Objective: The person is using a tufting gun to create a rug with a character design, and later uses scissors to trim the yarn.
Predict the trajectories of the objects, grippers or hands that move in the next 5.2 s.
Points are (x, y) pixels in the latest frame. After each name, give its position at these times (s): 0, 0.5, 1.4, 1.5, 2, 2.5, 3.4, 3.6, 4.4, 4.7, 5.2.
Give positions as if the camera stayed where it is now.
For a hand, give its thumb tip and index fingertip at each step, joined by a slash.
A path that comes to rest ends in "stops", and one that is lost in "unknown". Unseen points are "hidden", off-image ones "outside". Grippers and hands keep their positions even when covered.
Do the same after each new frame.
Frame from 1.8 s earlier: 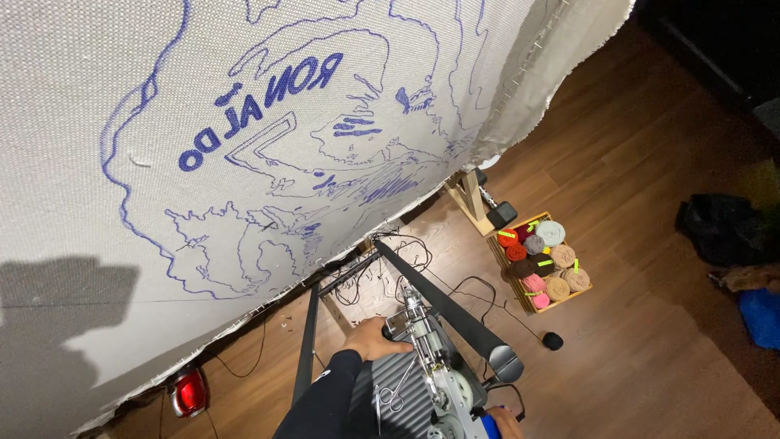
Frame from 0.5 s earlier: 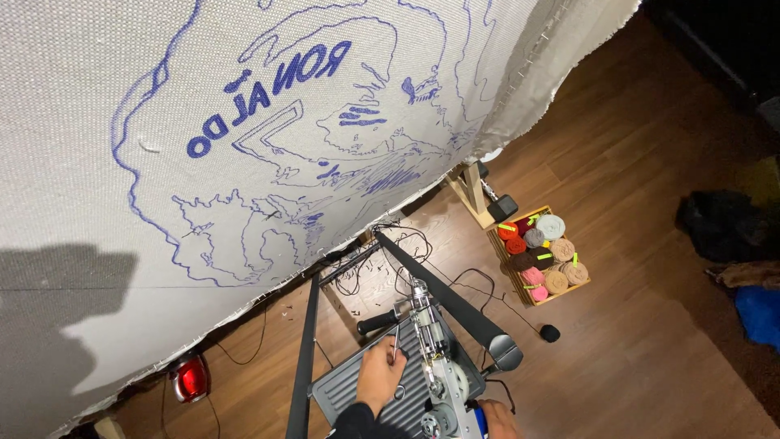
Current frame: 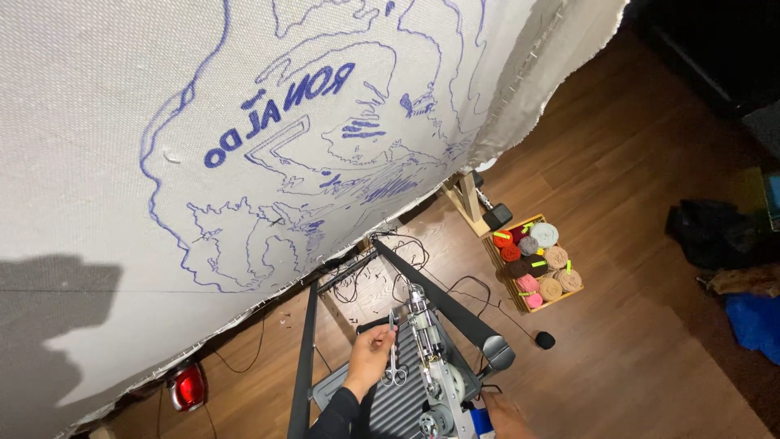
metal scissors: (394, 350) (430, 319) (532, 80) (570, 17) outside outside outside outside outside outside outside
left hand: (394, 334)/(398, 330) (421, 299)/(427, 297) (456, 122)/(457, 122) (455, 68)/(440, 60) outside outside outside outside outside outside outside
right hand: (475, 427)/(480, 391) (486, 378)/(479, 369) (498, 98)/(475, 99) (537, 28)/(512, 31) outside outside outside outside outside outside outside

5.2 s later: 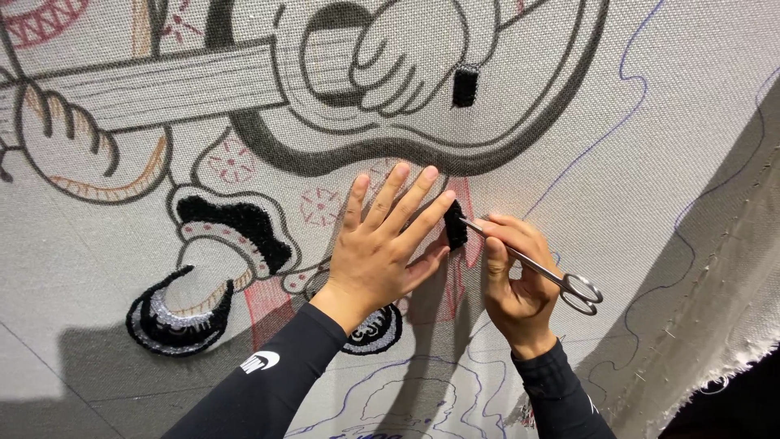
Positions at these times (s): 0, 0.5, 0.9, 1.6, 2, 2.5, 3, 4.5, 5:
metal scissors: (533, 266) (524, 269) (520, 267) (518, 266) (501, 262) (512, 254) (529, 263) (522, 267) (506, 266)
left hand: (442, 247)/(452, 193) (436, 257)/(446, 206) (433, 258)/(441, 202) (436, 258)/(440, 201) (425, 259)/(437, 204) (425, 262)/(439, 206) (423, 261)/(443, 212) (420, 267)/(441, 212) (420, 270)/(442, 220)
right hand: (488, 239)/(488, 226) (478, 240)/(477, 228) (474, 238)/(476, 225) (479, 236)/(479, 225) (460, 225)/(463, 213) (470, 228)/(471, 216) (483, 231)/(482, 220) (477, 238)/(475, 229) (464, 229)/(464, 220)

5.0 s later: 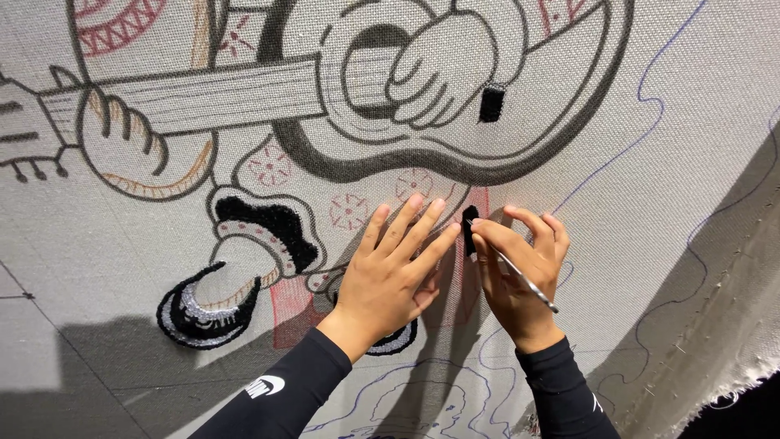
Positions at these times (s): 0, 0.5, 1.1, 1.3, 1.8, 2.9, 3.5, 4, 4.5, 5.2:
metal scissors: (517, 271) (531, 269) (530, 273) (520, 277) (526, 275) (550, 277) (531, 281) (538, 286) (528, 281) (538, 284)
left hand: (433, 273)/(456, 225) (433, 274)/(458, 226) (434, 274)/(457, 224) (434, 271)/(460, 226) (438, 277)/(465, 226) (440, 267)/(464, 208) (447, 274)/(467, 222) (442, 280)/(466, 234) (440, 275)/(461, 219) (439, 277)/(460, 220)
right hand: (477, 235)/(477, 226) (488, 241)/(487, 233) (487, 245)/(486, 236) (480, 241)/(479, 233) (486, 239)/(485, 230) (502, 244)/(501, 233) (492, 249)/(491, 240) (497, 252)/(497, 245) (485, 247)/(487, 237) (494, 251)/(494, 240)

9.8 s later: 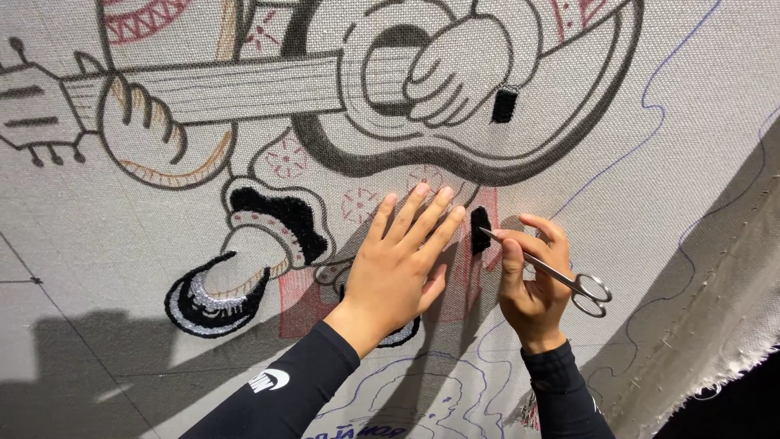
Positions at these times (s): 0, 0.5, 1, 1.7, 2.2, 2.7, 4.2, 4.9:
metal scissors: (547, 270) (525, 268) (536, 274) (540, 273) (523, 266) (534, 263) (540, 272) (521, 275)
right hand: (500, 242)/(497, 235) (487, 241)/(487, 233) (496, 245)/(492, 239) (494, 245)/(492, 236) (486, 236)/(485, 231) (493, 236)/(490, 229) (493, 244)/(491, 239) (482, 244)/(482, 236)

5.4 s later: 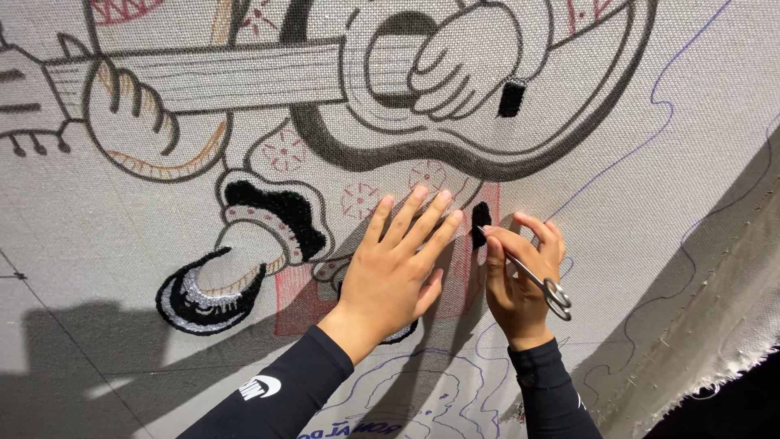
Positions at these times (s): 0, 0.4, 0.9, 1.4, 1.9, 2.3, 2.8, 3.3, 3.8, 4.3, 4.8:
metal scissors: (526, 272) (537, 273) (533, 276) (549, 281) (530, 279) (517, 271) (530, 277) (536, 280) (536, 281) (521, 277) (541, 285)
left hand: (439, 271)/(458, 212) (437, 272)/(456, 211) (435, 272)/(458, 210) (436, 274)/(459, 214) (442, 280)/(464, 217) (446, 286)/(469, 228) (441, 290)/(463, 235) stops
right hand: (488, 238)/(487, 231) (498, 244)/(494, 237) (494, 244)/(490, 238) (506, 247)/(501, 241) (492, 243)/(491, 237) (480, 238)/(483, 231) (490, 243)/(489, 236) (496, 249)/(492, 242) (492, 247)/(490, 241) (483, 240)/(484, 235) (501, 251)/(498, 246)

